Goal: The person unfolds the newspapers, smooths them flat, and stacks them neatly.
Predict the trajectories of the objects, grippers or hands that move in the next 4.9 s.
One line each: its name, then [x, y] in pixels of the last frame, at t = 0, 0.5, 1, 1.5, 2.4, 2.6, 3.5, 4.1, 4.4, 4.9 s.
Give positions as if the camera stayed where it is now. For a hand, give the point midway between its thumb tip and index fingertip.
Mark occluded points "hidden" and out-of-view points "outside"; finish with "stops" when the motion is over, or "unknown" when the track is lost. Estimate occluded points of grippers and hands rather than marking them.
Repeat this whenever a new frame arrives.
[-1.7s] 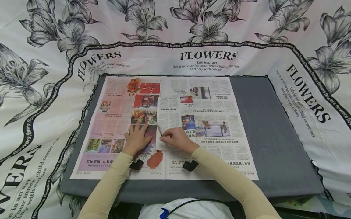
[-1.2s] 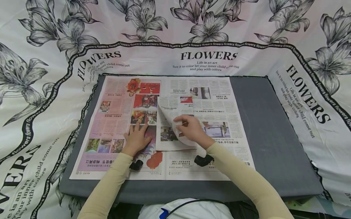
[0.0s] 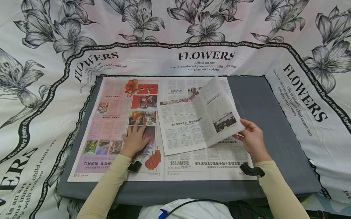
newspaper with blue cityscape photo: [199, 118] [200, 121] [197, 120] [197, 121] [192, 119] [192, 120] [190, 130] [185, 132] [183, 128] [182, 124]
right hand: [240, 122] [240, 130] [236, 134] [239, 134] [229, 123] [219, 125] [209, 130] [207, 126] [206, 121] [210, 119]

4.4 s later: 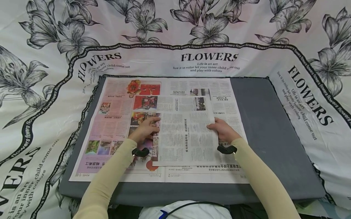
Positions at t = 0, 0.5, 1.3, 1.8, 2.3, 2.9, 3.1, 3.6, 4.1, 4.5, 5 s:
newspaper with blue cityscape photo: [185, 129] [184, 126] [185, 125] [186, 125] [186, 125] [186, 124] [186, 124] [185, 125] [186, 124] [183, 123] [165, 120]
left hand: [163, 123] [162, 122] [168, 120] [208, 150] [218, 154] [217, 150] [215, 145] [211, 139] [202, 128] [169, 112] [117, 120]
right hand: [208, 123] [212, 121] [218, 132] [218, 132] [217, 132] [218, 132] [218, 132] [217, 132] [216, 135] stops

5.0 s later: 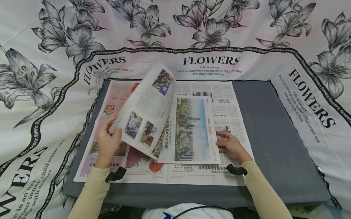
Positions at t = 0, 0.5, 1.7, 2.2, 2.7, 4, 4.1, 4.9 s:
newspaper with blue cityscape photo: [167, 122] [161, 125] [159, 125] [159, 126] [158, 126] [162, 128] [162, 129] [167, 130]
left hand: [121, 122] [102, 138] [158, 140] [147, 150] [128, 153] unknown
right hand: [218, 137] [218, 137] [218, 137] [218, 136] [218, 136] [215, 118] [214, 114] [221, 139]

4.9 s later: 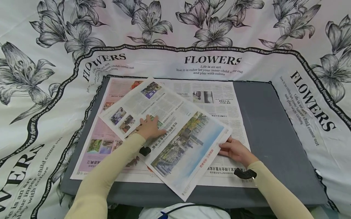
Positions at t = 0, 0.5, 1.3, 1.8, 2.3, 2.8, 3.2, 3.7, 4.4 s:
newspaper with blue cityscape photo: [167, 130] [171, 130] [179, 132] [189, 131] [191, 127] stops
left hand: [165, 123] [173, 122] [186, 125] [200, 124] [204, 122] [207, 122] [233, 138] [236, 141] [230, 139]

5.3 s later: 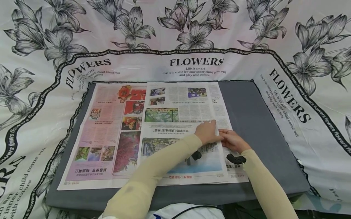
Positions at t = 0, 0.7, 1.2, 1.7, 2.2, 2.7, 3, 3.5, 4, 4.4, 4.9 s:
newspaper with blue cityscape photo: [179, 127] [176, 128] [176, 126] [179, 129] [161, 123] [166, 127] [173, 126] [173, 125] [166, 127] [161, 128] [158, 127]
left hand: [222, 130] [221, 133] [210, 122] [192, 113] [156, 87] [115, 83] [104, 97] [98, 119] [90, 131] [84, 132] [83, 131]
right hand: [218, 131] [215, 133] [216, 134] [216, 133] [217, 132] [244, 126] [252, 128] [252, 130] [244, 129] [239, 129] [236, 130]

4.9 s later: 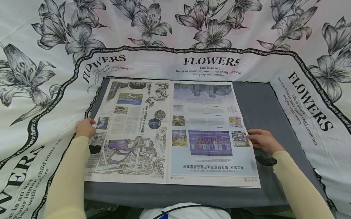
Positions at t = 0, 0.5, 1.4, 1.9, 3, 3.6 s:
left hand: [97, 126] [98, 125] [120, 109] [177, 119] [138, 117] [126, 117]

